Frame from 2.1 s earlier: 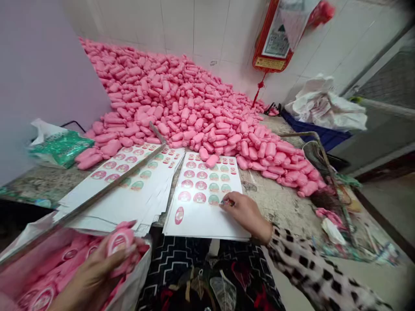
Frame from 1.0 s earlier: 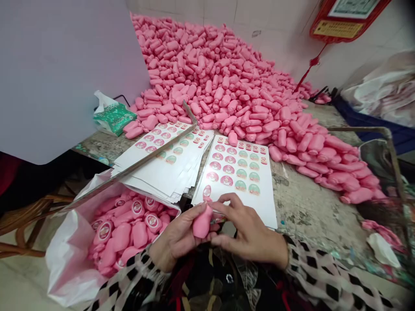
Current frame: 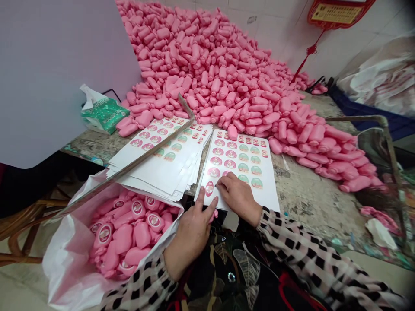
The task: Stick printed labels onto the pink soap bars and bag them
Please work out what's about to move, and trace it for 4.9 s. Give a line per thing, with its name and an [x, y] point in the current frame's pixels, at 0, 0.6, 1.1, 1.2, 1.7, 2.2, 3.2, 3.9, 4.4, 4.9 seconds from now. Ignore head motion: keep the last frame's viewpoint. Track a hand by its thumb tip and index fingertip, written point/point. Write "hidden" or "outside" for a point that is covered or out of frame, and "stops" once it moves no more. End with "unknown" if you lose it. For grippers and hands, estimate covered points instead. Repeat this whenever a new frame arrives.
pink soap bar: [215, 213] [217, 214] [217, 213] [218, 213] [217, 214] [214, 214] [211, 195] [212, 196] [171, 206] hidden
pink oval label: [209, 188] [209, 188] [209, 188] [209, 188] [210, 188] [213, 179] [215, 200] [215, 198] [175, 196] hidden
left hand: [207, 218]/[217, 199] [209, 216]/[219, 198] [208, 216]/[218, 196] [208, 216]/[218, 196] [209, 216]/[219, 196] [207, 217]/[217, 198] [206, 176]/[226, 182] [209, 177]/[225, 181] [187, 202]/[183, 198] unknown
right hand: [219, 184]/[219, 186] [219, 188]/[218, 192] [215, 186]/[218, 192] [215, 186]/[217, 192] [214, 186]/[218, 189] [217, 179]/[222, 180] [223, 199]/[230, 201] [222, 197]/[225, 201] [241, 200]/[240, 192] [251, 192]/[249, 181]

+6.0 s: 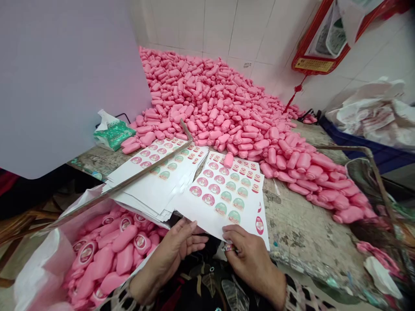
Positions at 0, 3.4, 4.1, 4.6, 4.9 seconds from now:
pink soap bar: [228, 160] [234, 165] [234, 226] [256, 195] hidden
label sheet with mostly round stickers: [222, 194] [156, 172] stops
right hand: [232, 249]/[221, 244] [232, 172]/[232, 167] [233, 234]/[230, 216] [269, 191]/[267, 192] [266, 185]/[265, 188]

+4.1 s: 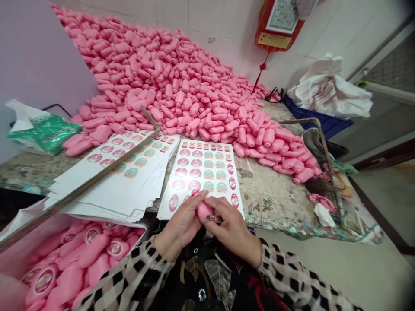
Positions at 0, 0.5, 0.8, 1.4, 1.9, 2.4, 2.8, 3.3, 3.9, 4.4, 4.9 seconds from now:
pink soap bar: [203, 210] [223, 177] hidden hidden hidden hidden hidden hidden hidden hidden hidden
left hand: [207, 194]/[208, 193] [227, 183]/[223, 184] [230, 176]/[227, 170] stops
right hand: [207, 217]/[204, 201] [242, 169]/[240, 171] [239, 165]/[238, 167] [238, 165]/[237, 167] [237, 165]/[237, 167] [237, 166]/[236, 167] [237, 166]/[236, 167] [237, 166]/[236, 168] [236, 165]/[236, 167] [235, 168]/[237, 170] [237, 171]/[237, 173]

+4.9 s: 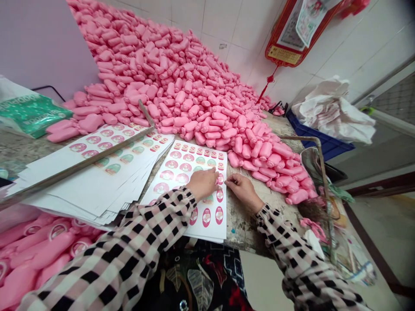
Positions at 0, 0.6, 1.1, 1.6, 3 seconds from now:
pink oval label: [220, 179] [220, 179] [220, 180] [222, 177] [206, 198]
left hand: [220, 189]/[218, 177] [220, 189]/[218, 178] [220, 189]/[219, 177] [221, 189]/[219, 176] [199, 170]/[219, 181]
right hand: [227, 182]/[227, 185] [226, 184]/[227, 186] [226, 176]/[228, 182] [226, 174]/[230, 178] [212, 195]/[216, 200]

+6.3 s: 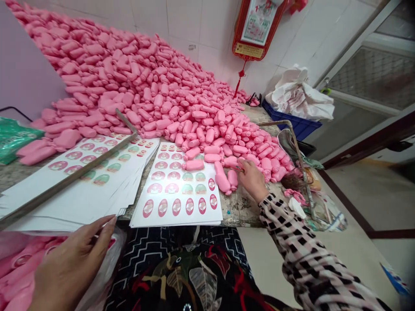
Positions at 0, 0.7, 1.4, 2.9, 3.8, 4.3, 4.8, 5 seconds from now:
pink soap bar: [222, 181] [213, 186] [195, 238] [209, 198] stops
left hand: [112, 225]/[112, 220] [191, 204]/[193, 197] [206, 235]/[210, 232] [212, 202]/[216, 191] [212, 204]/[216, 192] [212, 205]/[216, 192] [205, 209]/[215, 193] [207, 208]/[216, 194]
right hand: [240, 170]/[238, 160] [211, 193]/[214, 179] [201, 210]/[196, 201] [219, 182]/[219, 183] [216, 178]/[216, 180] [218, 181]/[219, 185] [218, 185]/[219, 187] [218, 187]/[220, 189]

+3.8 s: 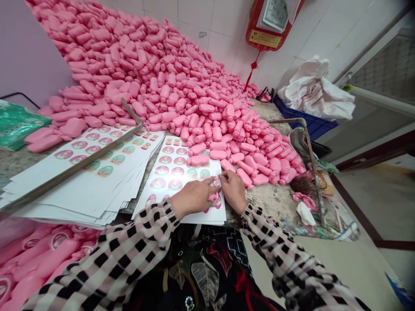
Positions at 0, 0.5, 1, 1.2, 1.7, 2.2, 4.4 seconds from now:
pink soap bar: [213, 197] [213, 197] [211, 198] [211, 198] [210, 198] [211, 200] [197, 195]
pink oval label: [217, 181] [217, 181] [217, 181] [217, 181] [217, 181] [217, 184] [199, 198]
left hand: [216, 204]/[221, 191] [216, 205]/[220, 191] [209, 208]/[220, 192] [210, 208]/[220, 194] [210, 207]/[218, 196] [212, 211]/[221, 194] [208, 189]/[203, 186]
right hand: [221, 176]/[221, 179] [223, 180]/[224, 184] [223, 184]/[224, 186] [223, 186]/[224, 188] [223, 185]/[224, 188] [219, 181]/[224, 185] [204, 196]/[208, 197]

